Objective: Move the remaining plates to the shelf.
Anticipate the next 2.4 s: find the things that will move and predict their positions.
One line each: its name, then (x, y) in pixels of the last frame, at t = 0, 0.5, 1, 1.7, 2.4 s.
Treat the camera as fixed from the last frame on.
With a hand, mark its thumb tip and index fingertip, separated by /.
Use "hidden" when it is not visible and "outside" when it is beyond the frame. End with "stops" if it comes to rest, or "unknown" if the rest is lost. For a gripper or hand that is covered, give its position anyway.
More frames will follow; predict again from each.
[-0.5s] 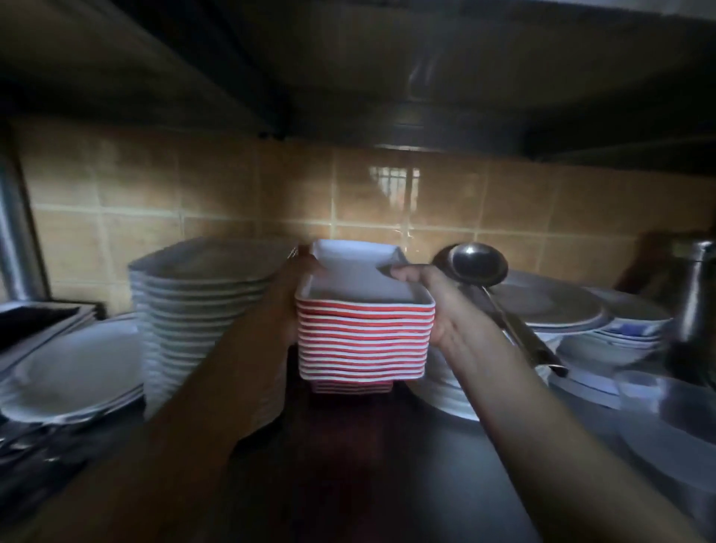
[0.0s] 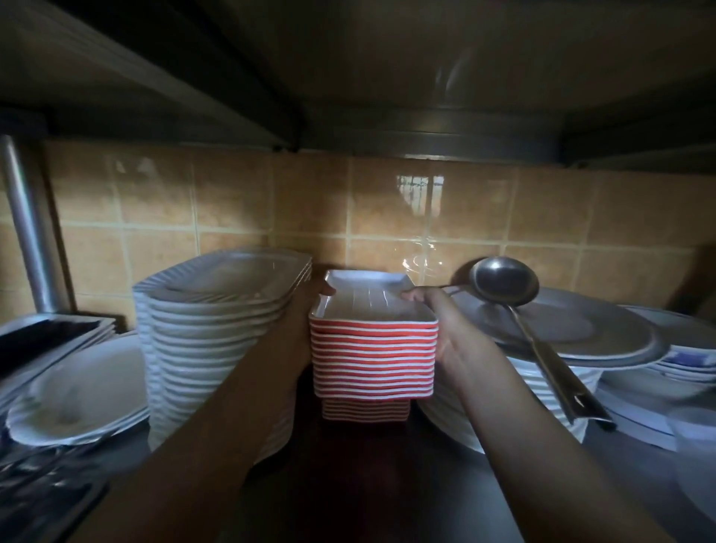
stack of red and white rectangular plates: (373, 337) (376, 331) (373, 330) (374, 325) (372, 314)
right hand: (400, 298)/(396, 308) (399, 291)/(395, 305) (429, 282)/(397, 311) (383, 365)/(390, 338) (382, 350)/(396, 332)

